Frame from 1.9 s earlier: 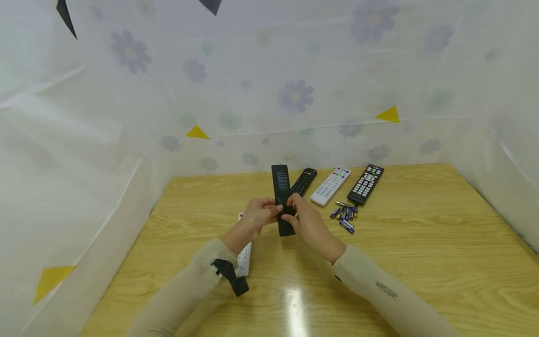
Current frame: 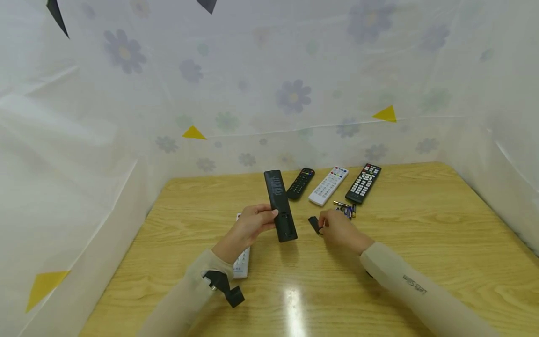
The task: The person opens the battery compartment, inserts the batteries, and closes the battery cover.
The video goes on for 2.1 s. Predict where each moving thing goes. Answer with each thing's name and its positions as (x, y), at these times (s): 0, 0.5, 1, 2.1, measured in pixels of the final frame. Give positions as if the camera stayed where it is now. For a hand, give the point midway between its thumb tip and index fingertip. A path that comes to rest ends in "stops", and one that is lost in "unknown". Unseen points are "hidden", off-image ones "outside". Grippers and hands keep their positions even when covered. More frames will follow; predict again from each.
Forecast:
right hand: (324, 229) (345, 221) (344, 227) (321, 213)

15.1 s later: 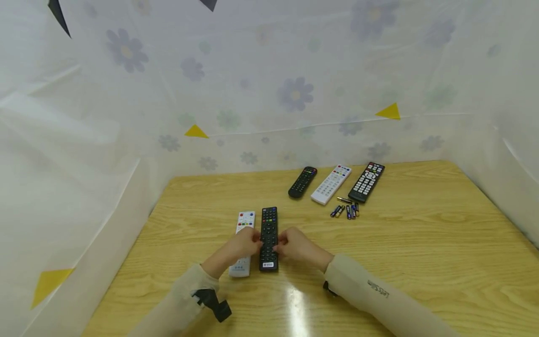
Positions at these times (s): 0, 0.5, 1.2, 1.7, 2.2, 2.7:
left hand: (264, 241) (265, 243) (265, 239) (268, 237) (283, 207) (297, 180)
right hand: (277, 248) (275, 254) (277, 254) (283, 251) (309, 250) (322, 251)

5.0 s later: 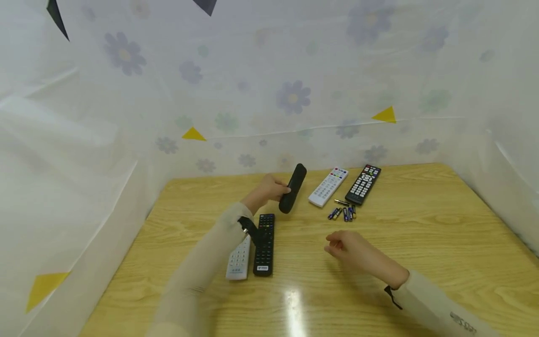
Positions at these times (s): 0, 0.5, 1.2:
small rounded black remote control: (293, 188) (293, 195) (304, 205)
rounded black battery cover: (287, 201) (292, 212) (305, 225)
left hand: (292, 189) (290, 198) (302, 211)
right hand: (328, 245) (329, 236) (309, 224)

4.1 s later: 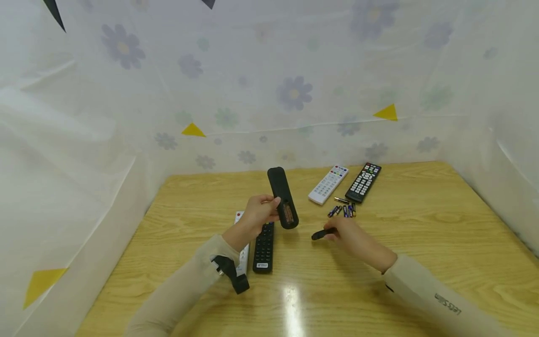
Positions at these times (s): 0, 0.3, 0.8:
rounded black battery cover: (323, 233) (327, 245) (330, 245)
right hand: (326, 234) (331, 246) (354, 211)

